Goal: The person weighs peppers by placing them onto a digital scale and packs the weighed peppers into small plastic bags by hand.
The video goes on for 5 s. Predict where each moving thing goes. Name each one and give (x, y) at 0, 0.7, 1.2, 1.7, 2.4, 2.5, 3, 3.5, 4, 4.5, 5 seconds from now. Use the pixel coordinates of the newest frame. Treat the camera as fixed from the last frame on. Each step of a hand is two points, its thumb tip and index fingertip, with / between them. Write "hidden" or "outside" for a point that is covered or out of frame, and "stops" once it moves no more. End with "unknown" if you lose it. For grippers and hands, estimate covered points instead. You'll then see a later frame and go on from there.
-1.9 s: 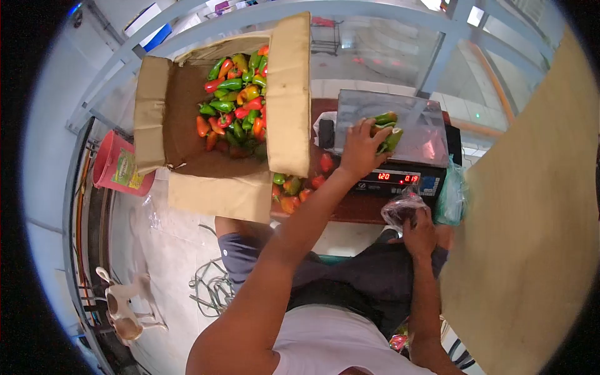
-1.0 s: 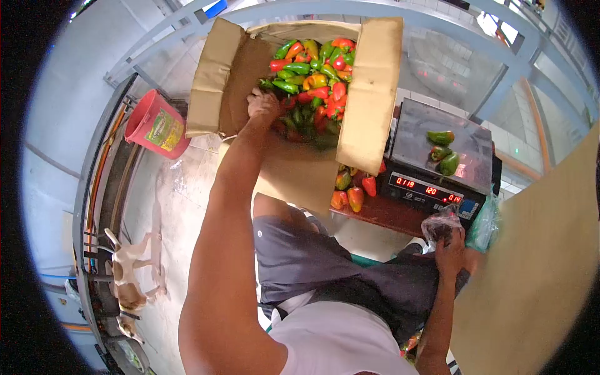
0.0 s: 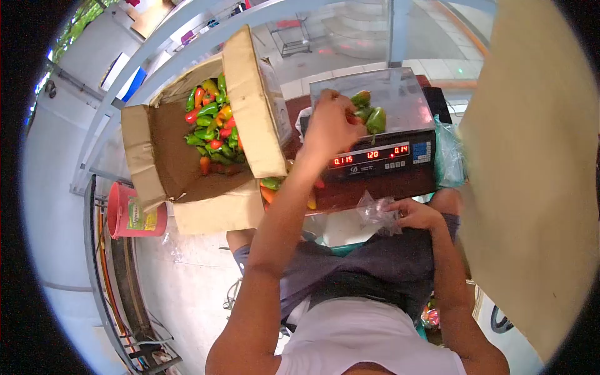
clear plastic bag: (379, 212) (378, 199) (379, 202) (403, 180) (409, 188) (404, 211) (379, 205) (389, 185) (389, 191) (381, 193) (375, 192)
tapered orange-red pepper: hidden (318, 174) (327, 197) (322, 115) (341, 113) stops
orange-red pepper: hidden hidden hidden hidden hidden hidden hidden hidden (231, 166) (203, 178) (210, 168)
left hand: (355, 121)/(349, 111) (312, 160)/(318, 152) (341, 198)/(328, 186) (328, 123)/(314, 105) (355, 238)/(357, 235) (346, 238)/(346, 236) (348, 234)/(347, 232) (355, 233)/(356, 230) (232, 184)/(219, 157) (200, 176)/(200, 170) (210, 141)/(202, 137)
right hand: (395, 227)/(381, 212) (398, 212)/(387, 197) (394, 208)/(389, 190) (416, 187)/(417, 173) (415, 197)/(412, 182) (404, 218)/(396, 201) (399, 206)/(385, 199) (398, 199)/(396, 189) (407, 194)/(404, 184) (403, 199)/(398, 191) (397, 197)/(393, 183)

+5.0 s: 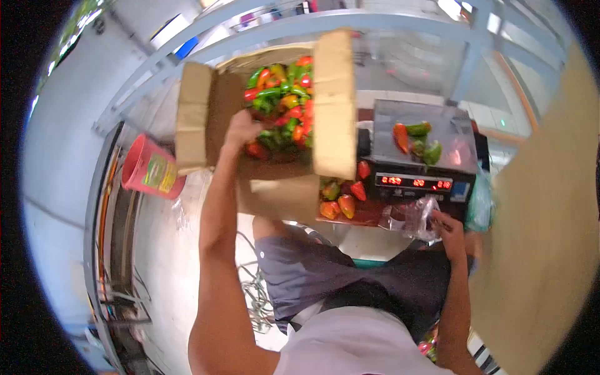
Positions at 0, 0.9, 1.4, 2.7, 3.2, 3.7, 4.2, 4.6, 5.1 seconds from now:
bright red pepper: hidden (394, 148) (394, 149) (405, 151) (268, 110) (281, 150) hidden hidden hidden
red pepper with orange tip: hidden hidden hidden hidden hidden hidden (288, 96) (400, 142) (395, 148)
left hand: (270, 124)/(261, 118) (399, 132)/(381, 129) (401, 131)/(381, 128) (395, 148)/(397, 146) (267, 110)/(264, 95) (294, 116)/(291, 111) (291, 100)/(282, 78) (405, 149)/(396, 137) (438, 156)/(436, 144)

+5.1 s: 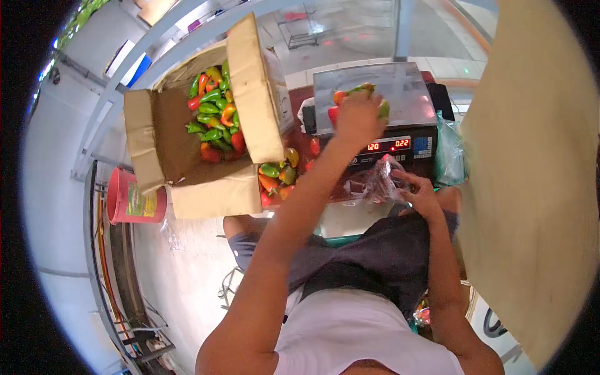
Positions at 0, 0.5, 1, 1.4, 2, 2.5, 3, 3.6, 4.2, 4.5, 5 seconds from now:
clear plastic bag: (377, 183) (378, 186) (371, 197) (361, 204) (364, 200) (363, 201) (409, 170) (379, 159) (390, 159) (398, 152) (381, 164)
long green pepper: (362, 89) (362, 89) (362, 89) (362, 89) (362, 89) (362, 89) (362, 89) (362, 89) (345, 64) (385, 118) (374, 135)
small green-orange pepper: (365, 111) (365, 111) (365, 111) (365, 111) (365, 111) (365, 111) (365, 111) (365, 111) (376, 131) (383, 144) hidden
plump green pepper: (382, 110) (194, 104) hidden hidden hidden hidden hidden hidden hidden hidden hidden
tapered orange-red pepper: (339, 97) (339, 97) (339, 97) (339, 97) (339, 97) (339, 97) (339, 97) (344, 92) (349, 88) hidden hidden
stubby red pepper: hidden hidden (231, 139) (334, 82) (380, 113) (385, 114) (416, 156) (375, 165) hidden hidden hidden
left hand: (381, 114)/(376, 102) (196, 124)/(182, 106) (237, 137)/(233, 128) (335, 102)/(333, 67) (399, 104)/(387, 87) (392, 102)/(383, 90) (413, 165)/(414, 150) (366, 108)/(352, 83) (346, 73)/(346, 71) (381, 122)/(389, 119) (380, 135)/(378, 126)
right hand: (397, 194)/(396, 174) (403, 199)/(399, 176) (399, 207)/(392, 194) (387, 209)/(379, 197) (391, 205)/(383, 190) (389, 208)/(383, 192) (410, 173)/(414, 148) (381, 170)/(387, 135) (390, 160)/(396, 136) (394, 152)/(402, 127) (378, 160)/(392, 132)

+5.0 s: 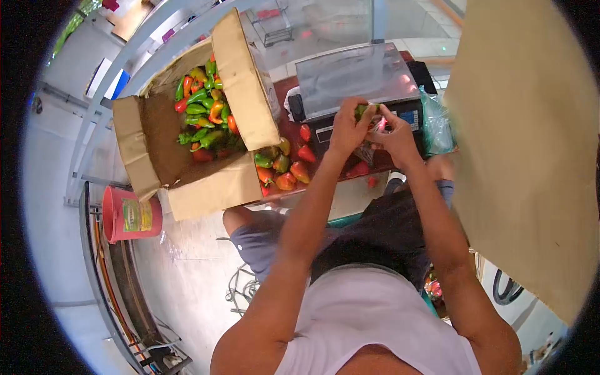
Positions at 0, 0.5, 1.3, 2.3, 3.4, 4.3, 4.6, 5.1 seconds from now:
clear plastic bag: (372, 139) (365, 129) (382, 91) (354, 332) (371, 274) (347, 254) (319, 201) (339, 219)
long green pepper: (362, 112) (366, 113) (378, 119) hidden hidden hidden hidden hidden
red pepper with orange tip: (357, 170) (368, 141) (387, 91) hidden hidden hidden hidden hidden
left hand: (368, 111)/(365, 103) (362, 177)/(362, 166) (323, 76)/(310, 62) (382, 331)/(364, 303) (375, 258)/(381, 241) (317, 230)/(326, 224) (341, 243)/(344, 231) (329, 195)/(334, 204)
right hand: (368, 135)/(379, 108) (369, 134)/(380, 105) (433, 68)/(427, 57) (358, 365)/(316, 346) (411, 288)/(433, 276) (341, 238)/(349, 236) (370, 234)/(351, 205) (347, 202)/(340, 194)

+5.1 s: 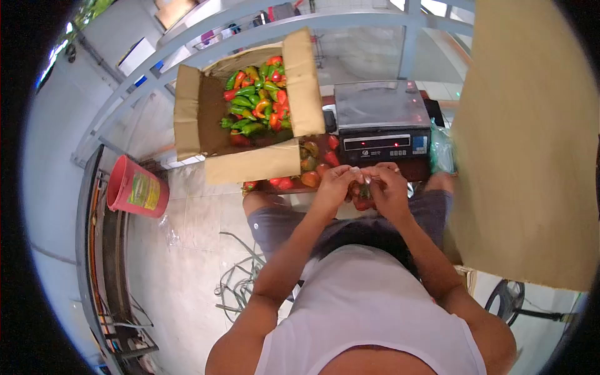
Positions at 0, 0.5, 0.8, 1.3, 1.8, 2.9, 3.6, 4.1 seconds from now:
clear plastic bag: (362, 192) (372, 168) (385, 201) (436, 226) (452, 294) hidden hidden hidden
clear plastic bag: hidden hidden hidden hidden hidden (448, 178) (381, 172) (348, 176)
clear plastic bag: hidden hidden hidden hidden hidden (427, 135) (193, 169) (193, 169)
left hand: (357, 173)/(360, 181) (380, 183)/(380, 176) (390, 203)/(388, 185) (443, 208)/(446, 203) (420, 179)/(421, 176) (428, 116)/(432, 115) (353, 185)/(344, 166) (332, 166)/(337, 166)
right hand: (370, 180)/(366, 170) (384, 177)/(380, 176) (394, 204)/(393, 203) (458, 213)/(458, 203) (465, 291)/(452, 290) (434, 170)/(437, 165) (391, 146)/(381, 151) (406, 136)/(391, 136)

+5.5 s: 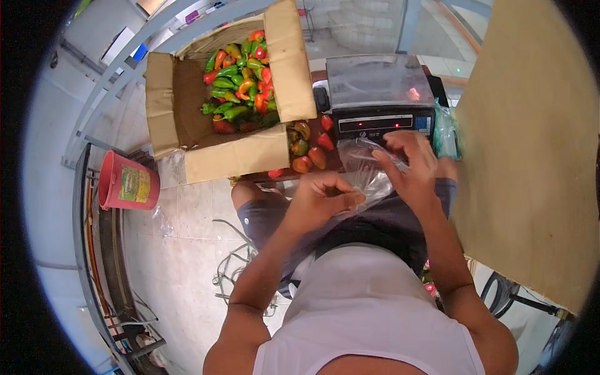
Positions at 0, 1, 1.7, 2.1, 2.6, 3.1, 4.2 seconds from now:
clear plastic bag: (364, 176) (360, 186) (356, 186) (360, 183) (364, 189) (359, 188) (415, 151)
left hand: (360, 198)/(353, 199) (353, 198)/(352, 193) (334, 176)/(340, 174) (343, 186)/(342, 180) (341, 180)/(341, 174) (357, 209)/(341, 205) (234, 127)/(239, 111)
right hand: (384, 151)/(392, 148) (384, 178)/(393, 183) (383, 188)/(385, 184) (379, 186)/(381, 169) (379, 189)/(378, 172) (386, 191)/(375, 178) (421, 161)/(425, 153)

